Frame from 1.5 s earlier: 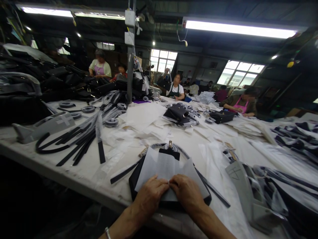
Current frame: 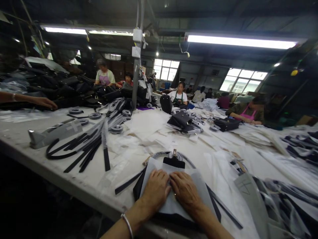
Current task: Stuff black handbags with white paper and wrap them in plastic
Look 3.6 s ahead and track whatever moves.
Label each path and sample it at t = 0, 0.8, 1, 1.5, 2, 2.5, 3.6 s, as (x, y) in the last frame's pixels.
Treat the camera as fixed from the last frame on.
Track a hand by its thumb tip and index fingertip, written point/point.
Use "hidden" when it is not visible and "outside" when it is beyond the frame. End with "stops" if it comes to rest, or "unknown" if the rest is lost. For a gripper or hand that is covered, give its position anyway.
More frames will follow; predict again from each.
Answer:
black handbag with gold clasp: (174, 189) (176, 191) (176, 191) (176, 191) (176, 193) (176, 194) (176, 197)
translucent white wrapping sheet: (174, 186) (174, 192) (174, 192) (175, 191) (176, 192) (176, 194) (176, 196)
left hand: (170, 188)/(170, 179) (173, 182)/(165, 177) (173, 182)/(166, 177) (174, 183)/(166, 172) (173, 186)/(172, 187) (175, 193)/(174, 193) (173, 211)/(173, 204)
right hand: (174, 181)/(169, 177) (174, 176)/(177, 182) (175, 175)/(179, 182) (175, 172)/(180, 175) (179, 168)/(187, 156) (179, 181)/(172, 178) (176, 205)/(172, 199)

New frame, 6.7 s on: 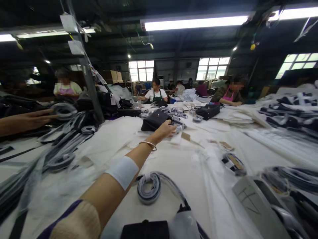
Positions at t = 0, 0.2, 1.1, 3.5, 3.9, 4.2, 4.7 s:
translucent white wrapping sheet: (176, 229) (176, 229) outside hidden outside outside outside
left hand: (178, 125)/(173, 121) (169, 160)/(170, 152) outside unknown

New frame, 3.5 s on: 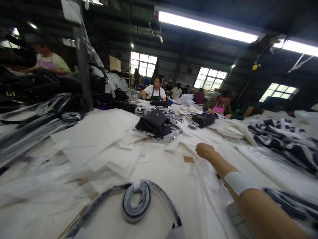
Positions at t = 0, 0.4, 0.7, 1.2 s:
right hand: (194, 149)/(197, 148) (215, 161)/(205, 147) outside unknown

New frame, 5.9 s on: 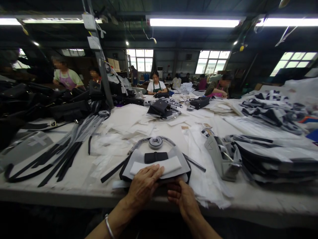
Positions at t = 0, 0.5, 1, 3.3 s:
right hand: (176, 177)/(173, 180) (176, 178)/(177, 183) (176, 177)/(179, 181) (173, 170)/(171, 170)

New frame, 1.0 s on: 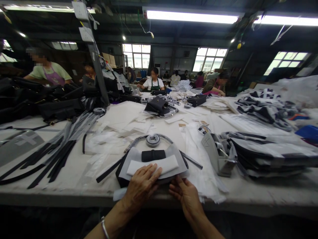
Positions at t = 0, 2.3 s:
right hand: (174, 175)/(177, 179) (171, 168)/(169, 168)

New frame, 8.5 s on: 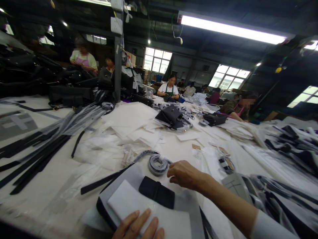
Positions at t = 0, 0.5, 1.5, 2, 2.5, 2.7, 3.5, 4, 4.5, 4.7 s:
black handbag with gold clasp: hidden hidden (155, 190) (159, 184) (159, 189) (157, 188) stops
translucent white wrapping sheet: hidden hidden (155, 181) (158, 174) (159, 188) (158, 187) stops
rectangular white foam pad: hidden hidden (154, 181) (155, 176) (159, 190) (157, 191) (155, 192) (154, 186) (157, 189) (156, 188)
clear plastic strip: (168, 176) (164, 175) (167, 183) (170, 176) (167, 183) (166, 183) hidden hidden hidden hidden
right hand: (171, 181)/(170, 181) (172, 172)/(170, 175) outside (185, 238)/outside unknown

